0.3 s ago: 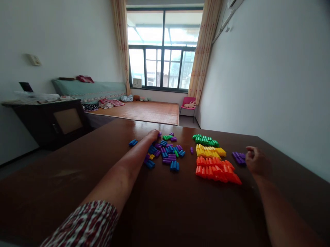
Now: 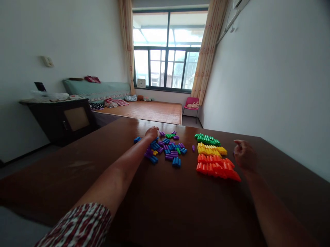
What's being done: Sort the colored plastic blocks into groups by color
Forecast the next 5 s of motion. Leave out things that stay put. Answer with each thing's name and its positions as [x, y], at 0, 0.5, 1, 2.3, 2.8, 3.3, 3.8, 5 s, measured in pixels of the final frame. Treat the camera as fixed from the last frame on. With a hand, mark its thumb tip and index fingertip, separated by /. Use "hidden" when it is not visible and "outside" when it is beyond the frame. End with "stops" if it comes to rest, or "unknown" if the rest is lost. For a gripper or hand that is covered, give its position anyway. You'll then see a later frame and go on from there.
purple block: [161, 134] [161, 132] [169, 133] hidden [252, 163] hidden hidden hidden
purple block: hidden hidden hidden [149, 154] [150, 152] [165, 147] [197, 145] [244, 157]
left hand: [158, 132]/[159, 131] [162, 135]/[162, 132] [170, 139]/[172, 135] [137, 135]/[139, 133] [147, 158]/[152, 152] [169, 152]/[169, 150] [173, 151]/[176, 147] [154, 141]/[157, 140]
right hand: [238, 146]/[235, 141] [238, 145]/[235, 140] [219, 142]/[217, 138] unknown

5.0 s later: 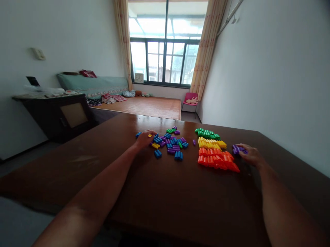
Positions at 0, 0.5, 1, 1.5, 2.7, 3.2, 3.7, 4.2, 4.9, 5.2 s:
blue block: hidden hidden hidden hidden [263, 153] [259, 152] [207, 158] [249, 144] [180, 155] [182, 154]
left hand: [155, 135]/[158, 135] [161, 142]/[165, 143] [159, 143]/[166, 142] [152, 136]/[153, 133] [158, 131]/[158, 129] [157, 132]/[157, 130] [157, 133]/[156, 132] [154, 131]/[153, 131] [158, 147]/[162, 141] [158, 143]/[159, 142]
right hand: [240, 151]/[237, 146] [245, 145]/[240, 139] [238, 144]/[233, 140] [236, 144]/[231, 140] [258, 149]/[260, 147] [255, 151]/[256, 148] [210, 160]/[206, 152] [245, 141]/[250, 139] [184, 158]/[180, 148] [186, 157]/[181, 152]

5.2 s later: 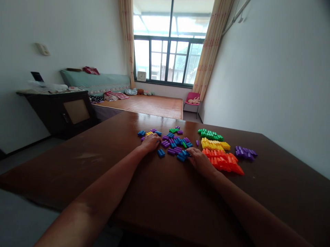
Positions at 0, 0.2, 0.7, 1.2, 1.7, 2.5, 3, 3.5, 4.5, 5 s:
blue block: [186, 154] [186, 155] [189, 151] [260, 170] stops
purple block: hidden hidden hidden [177, 149] [177, 149] [177, 149] [177, 148] [196, 140] [267, 151] [256, 156]
left hand: [160, 142]/[162, 141] [167, 143]/[168, 140] [166, 143]/[166, 141] [166, 143]/[167, 140] [165, 140]/[167, 137] [151, 133]/[153, 133] [151, 135]/[153, 135] [151, 134]/[152, 135] [165, 143]/[167, 143] [164, 143]/[166, 143]
right hand: [189, 157]/[184, 152] [188, 159]/[185, 153] [193, 156]/[190, 149] [270, 176]/[259, 166] [255, 165]/[258, 162] [231, 143]/[228, 140] [175, 153]/[177, 147] [199, 142]/[199, 137] [265, 144]/[268, 142] [259, 153]/[259, 152]

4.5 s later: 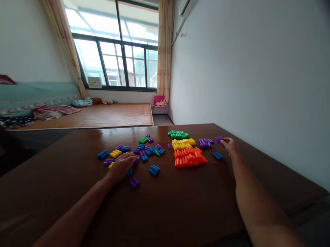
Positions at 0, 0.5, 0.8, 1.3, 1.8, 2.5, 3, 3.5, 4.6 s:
purple block: [219, 139] [214, 144] hidden hidden hidden hidden hidden hidden hidden
purple block: [137, 159] [137, 159] [137, 159] [137, 159] [136, 160] [190, 133] [204, 140] hidden hidden
left hand: [135, 160]/[138, 159] [135, 160]/[138, 158] [135, 160]/[138, 159] [128, 155]/[132, 155] [122, 157]/[126, 155] [123, 156]/[124, 155] [122, 156]/[123, 155] stops
right hand: [217, 134]/[218, 132] [215, 141]/[215, 141] [201, 147]/[199, 145] [203, 140]/[199, 138] [138, 163]/[135, 160] [193, 138]/[187, 132] [210, 141]/[204, 138] [199, 142]/[196, 139] [155, 147]/[152, 147]

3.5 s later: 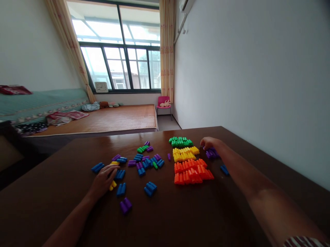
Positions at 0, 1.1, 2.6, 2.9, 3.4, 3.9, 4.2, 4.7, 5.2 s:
purple block: [132, 163] [132, 163] [132, 163] [132, 163] [132, 166] [162, 152] [214, 147] [218, 149] hidden
left hand: [117, 170]/[120, 167] [115, 169]/[119, 168] [118, 170]/[120, 166] [109, 169]/[111, 166] [104, 170]/[109, 167] stops
right hand: [204, 151]/[201, 147] [153, 160]/[150, 160] [132, 158]/[136, 159] [133, 164]/[135, 164] [129, 173]/[132, 164] [165, 157]/[161, 150] [216, 151]/[213, 145] [222, 153]/[218, 147] [220, 160]/[225, 160]

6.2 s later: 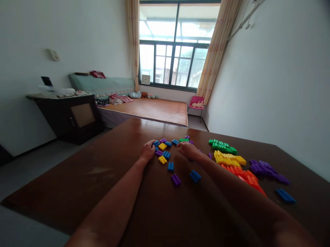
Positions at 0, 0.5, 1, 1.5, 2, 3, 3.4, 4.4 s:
purple block: [163, 141] [162, 142] [225, 146] [276, 169] hidden hidden hidden hidden
purple block: [159, 153] [159, 153] [159, 153] [159, 147] [174, 151] [282, 173] [281, 176] hidden
purple block: hidden hidden [200, 151] [200, 151] [200, 151] [200, 151] [200, 151] [208, 147]
left hand: [153, 145]/[157, 141] [156, 146]/[159, 145] [159, 155]/[164, 152] [161, 150]/[163, 144] [175, 156]/[176, 150] [175, 153]/[174, 152] [171, 151]/[171, 151] [165, 152]/[168, 153]
right hand: [177, 150]/[176, 147] [163, 141]/[162, 140] [225, 145]/[226, 144] [274, 165]/[276, 168] [219, 146]/[217, 145] [284, 170]/[286, 172] [282, 167]/[283, 169] [208, 148]/[208, 145]

